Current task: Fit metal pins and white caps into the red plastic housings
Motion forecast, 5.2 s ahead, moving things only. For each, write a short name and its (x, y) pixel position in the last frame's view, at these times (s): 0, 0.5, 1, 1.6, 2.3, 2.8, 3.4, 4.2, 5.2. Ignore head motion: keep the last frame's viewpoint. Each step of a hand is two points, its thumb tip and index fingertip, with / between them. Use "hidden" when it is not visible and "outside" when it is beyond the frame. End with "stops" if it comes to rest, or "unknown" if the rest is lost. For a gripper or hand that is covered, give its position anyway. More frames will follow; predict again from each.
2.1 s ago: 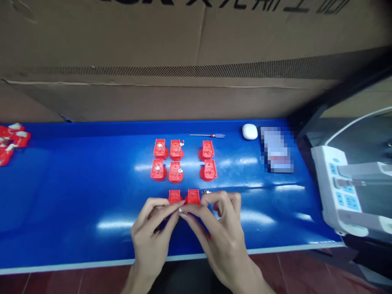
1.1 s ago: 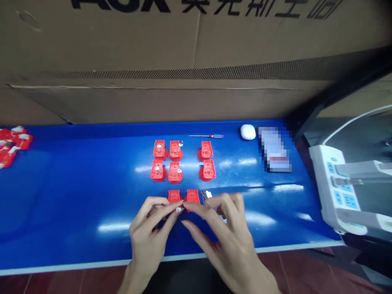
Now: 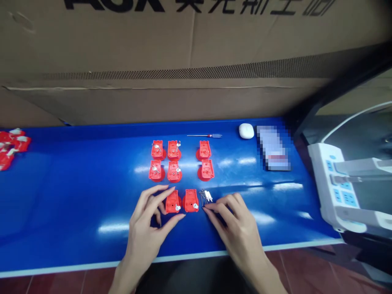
small metal spring: (204, 207) (200, 232) (196, 227) (193, 230) hidden hidden hidden hidden hidden
small metal spring: hidden hidden hidden (201, 193) (198, 237) (192, 236) (188, 229) (192, 209) hidden
left hand: (179, 212)/(173, 190) (188, 240)/(194, 227) (185, 232)/(191, 230) (186, 231)/(191, 230) (191, 240)/(198, 239) (187, 234)/(190, 238) (181, 230)/(185, 230) (178, 231)/(181, 227) (176, 238)/(171, 222)
right hand: (211, 209)/(207, 208) (211, 236)/(206, 234) (203, 224)/(200, 223) (209, 195)/(204, 193) (210, 251)/(199, 241) (205, 242)/(196, 238) (202, 234)/(195, 230) (202, 218)/(192, 209) (195, 243)/(185, 236)

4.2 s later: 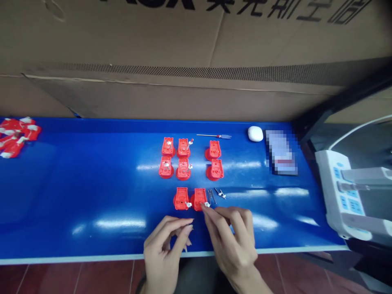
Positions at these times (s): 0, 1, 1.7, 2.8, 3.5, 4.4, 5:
red plastic housing: (200, 199) (200, 199) (200, 199) (200, 199) (200, 199) (201, 191) (199, 164)
white cap with stem: (189, 205) (189, 205) (189, 206) (190, 207) (190, 209) (184, 212) (183, 211)
left hand: (188, 226)/(191, 223) (186, 233)/(184, 217) (181, 208)/(181, 188) (183, 208)/(181, 189) (185, 210)/(181, 188) (180, 213)/(169, 191) (168, 221)/(175, 212)
right hand: (212, 215)/(204, 205) (207, 239)/(198, 231) (192, 215)/(186, 208) (191, 218)/(184, 208) (191, 235)/(188, 216) (209, 199)/(206, 186) (202, 169)/(206, 163)

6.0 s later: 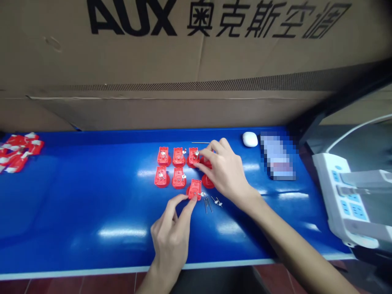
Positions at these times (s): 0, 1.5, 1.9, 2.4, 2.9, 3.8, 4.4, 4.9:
red plastic housing: (195, 190) (195, 177) stops
red plastic housing: (208, 179) (213, 176) (213, 176) (214, 176) (216, 181) (178, 211) (182, 207) (183, 205)
red plastic housing: (206, 160) (206, 160) (206, 160) (210, 159) (214, 159) (201, 221) (198, 208) (201, 205)
white cap with stem: (203, 194) (204, 177) stops
left hand: (182, 208)/(195, 198) (195, 199)/(200, 193) (201, 201)/(207, 195) (213, 193)/(223, 176) (216, 192)/(227, 184) (179, 225)/(185, 218) (180, 225)/(190, 215) (181, 221)/(189, 212)
right hand: (196, 163)/(200, 161) (216, 167)/(212, 165) (217, 167)/(214, 168) (218, 155)/(218, 154) (218, 155)/(221, 155) (209, 217)/(206, 216) (206, 206)/(204, 204) (216, 205)/(214, 200)

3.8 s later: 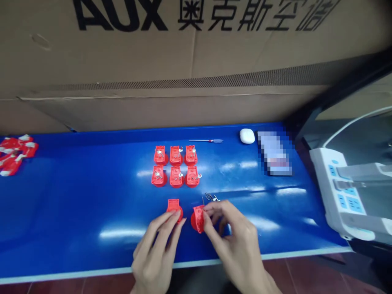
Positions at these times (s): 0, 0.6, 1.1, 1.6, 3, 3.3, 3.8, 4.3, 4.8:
red plastic housing: (175, 210) (179, 206) stops
red plastic housing: (198, 219) (195, 206) (198, 203) stops
thin metal pin: hidden hidden (207, 204) (208, 204) (206, 235) (210, 210) (205, 208) stops
left hand: (176, 224)/(182, 217) (177, 223)/(187, 214) (178, 220)/(186, 210) (178, 220)/(187, 212) (201, 239)/(205, 233) (191, 216)/(189, 198) (190, 220)/(192, 195) (192, 216)/(188, 192) (199, 214)/(202, 192)
right hand: (206, 215)/(203, 214) (203, 204)/(201, 202) (213, 203)/(211, 198) (213, 209)/(205, 196) (216, 240)/(210, 240) (222, 218)/(217, 215) (216, 216)/(209, 211) (215, 215)/(210, 212) (214, 214)/(208, 210)

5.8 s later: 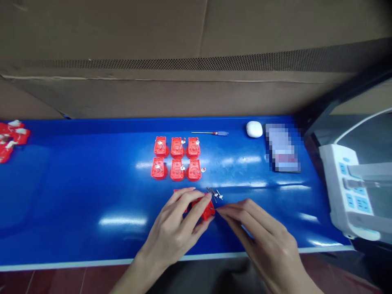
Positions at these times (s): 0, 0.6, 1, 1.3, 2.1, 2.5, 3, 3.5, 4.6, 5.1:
red plastic housing: (180, 198) (180, 198) (180, 198) (180, 198) (180, 198) (180, 198) (180, 201) (180, 200) (181, 216) (183, 218)
red plastic housing: (207, 209) (208, 210) (208, 210) (206, 209) (200, 202) (199, 198) stops
thin metal pin: (214, 209) (216, 209) (217, 208) (214, 207) (205, 205) stops
thin metal pin: hidden hidden hidden hidden (212, 196) (212, 196) (211, 198) (216, 200) (196, 221) (196, 220)
left hand: (206, 212)/(212, 197) (206, 214)/(213, 200) (208, 213)/(213, 199) (205, 213)/(212, 197) (199, 207)/(205, 189) (192, 212)/(194, 189) (180, 210)/(184, 191) (180, 209)/(185, 191) (173, 217)/(185, 203) (176, 222)/(190, 206)
right hand: (229, 221)/(217, 213) (224, 214)/(223, 219) (222, 210)/(229, 229) (219, 215)/(220, 215) (218, 216)/(218, 212) (218, 205)/(218, 202) (218, 206)/(218, 207) (228, 212)/(227, 211) (216, 236)/(204, 227) (215, 237)/(202, 226)

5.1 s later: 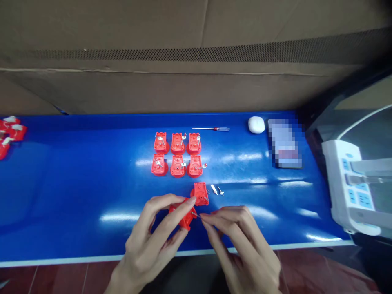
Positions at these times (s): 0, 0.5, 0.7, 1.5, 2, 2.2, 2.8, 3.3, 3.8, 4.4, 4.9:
red plastic housing: (184, 214) (180, 217) (181, 218) (183, 221) (182, 222) (181, 221) (182, 221) (183, 220) (179, 200) (182, 196) (182, 196)
thin metal pin: (197, 216) (197, 217) (199, 219) (198, 220) (198, 222) (197, 220) (200, 223) (200, 222) (182, 206) (186, 201) (186, 201)
left hand: (177, 218)/(192, 202) (177, 220)/(195, 204) (180, 220)/(196, 207) (178, 222)/(193, 209) (182, 223)/(194, 211) (179, 221)/(193, 209) (179, 228)/(194, 214) (180, 226)/(195, 214) (178, 205)/(180, 186) (180, 208)/(180, 185) (173, 234)/(181, 230)
right hand: (216, 232)/(203, 222) (216, 232)/(203, 220) (215, 232)/(204, 224) (209, 229)/(202, 223) (207, 227)/(205, 232) (208, 228)/(201, 225) (209, 227)/(205, 231) (207, 227)/(206, 238) (224, 199)/(222, 196) (218, 196)/(217, 191) (223, 205)/(222, 207)

